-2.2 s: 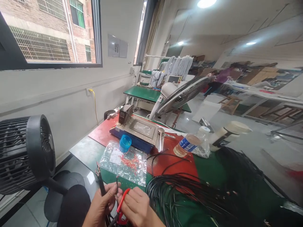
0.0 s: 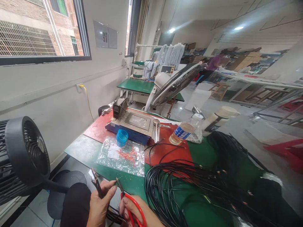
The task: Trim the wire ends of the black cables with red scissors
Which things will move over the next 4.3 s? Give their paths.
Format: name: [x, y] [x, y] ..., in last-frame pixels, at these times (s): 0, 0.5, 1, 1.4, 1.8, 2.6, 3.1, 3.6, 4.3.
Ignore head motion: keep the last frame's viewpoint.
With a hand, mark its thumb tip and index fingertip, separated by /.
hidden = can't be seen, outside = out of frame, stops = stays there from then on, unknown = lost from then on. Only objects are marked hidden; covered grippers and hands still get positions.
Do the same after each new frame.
red-handled scissors: [129, 200] [130, 201] [136, 196] [135, 193] [135, 191] [136, 191] [135, 195] [136, 195] [137, 197]
bunch of black cables: [99, 190] [100, 191] [102, 192] [105, 194] [106, 194] [110, 192] [108, 193] [106, 195] [115, 196]
single black cable: [114, 185] [115, 185] [117, 186] [121, 188] [121, 188] [123, 190] [122, 199] [123, 201] [125, 204]
left hand: [116, 187]/[116, 183] [116, 187]/[116, 183] [119, 188]/[118, 186] [121, 190]/[119, 188] [122, 191]/[120, 190] [126, 190]/[125, 190] [122, 187]/[121, 200] [121, 189]/[118, 184] [121, 194]/[124, 197]
right hand: [125, 195]/[121, 214] [126, 194]/[121, 213] [124, 192]/[128, 199] [123, 188]/[124, 189] [125, 185]/[125, 188] [126, 186]/[127, 190] [124, 191]/[126, 196] [126, 189]/[127, 195] [127, 193]/[128, 198]

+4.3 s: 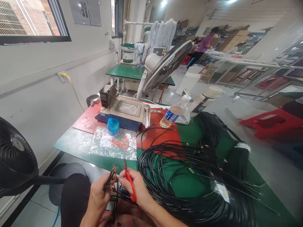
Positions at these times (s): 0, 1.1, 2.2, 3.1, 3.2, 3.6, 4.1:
single black cable: [117, 188] [117, 182] [116, 190] [118, 190] stops
left hand: [113, 180]/[116, 182] [117, 180]/[117, 178] [117, 175]/[119, 182] [117, 176]/[120, 181] [117, 177]/[119, 181] [115, 175]/[117, 175] [117, 175]/[120, 181]

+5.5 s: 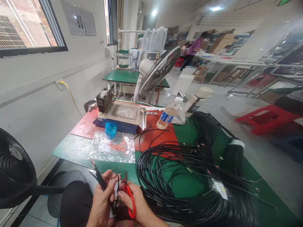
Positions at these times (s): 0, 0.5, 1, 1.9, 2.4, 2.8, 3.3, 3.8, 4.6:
red-handled scissors: [129, 194] [219, 160] [134, 173] [126, 176] [126, 176] [128, 172] [130, 166] [124, 163] [124, 171]
bunch of black cables: [103, 183] [105, 185] [107, 186] [100, 175] [103, 172] [105, 167] [109, 164] [106, 171] [107, 174]
single black cable: [118, 189] [221, 194] hidden hidden hidden hidden hidden hidden hidden
right hand: [120, 191]/[120, 195] [211, 152]/[211, 158] [125, 171]/[124, 172] [116, 176]/[123, 176] [117, 176]/[131, 178] [119, 171]/[135, 174] [122, 165]/[132, 172] [115, 162]/[119, 171] [116, 163]/[119, 176]

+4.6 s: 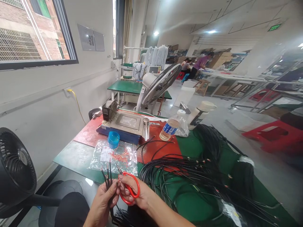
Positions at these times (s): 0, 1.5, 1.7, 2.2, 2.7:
red-handled scissors: [126, 183] [127, 190] [127, 190] [129, 186] [128, 187]
left hand: [117, 181]/[119, 190] [118, 186]/[119, 188] [119, 188]/[119, 188] [118, 185]/[117, 185] [116, 185]/[116, 183]
right hand: [119, 173]/[122, 188] [122, 178]/[121, 196] [121, 179]/[121, 197] [123, 176]/[122, 192] [122, 182]/[123, 193]

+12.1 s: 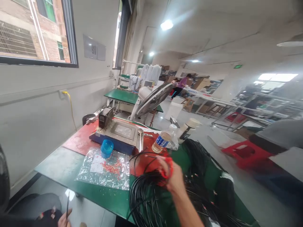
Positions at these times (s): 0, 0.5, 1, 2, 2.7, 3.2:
red-handled scissors: [165, 167] [144, 179] [118, 194] [119, 205] [125, 189] [121, 190]
bunch of black cables: hidden [77, 224] [85, 226] [90, 202] [98, 193] [95, 201]

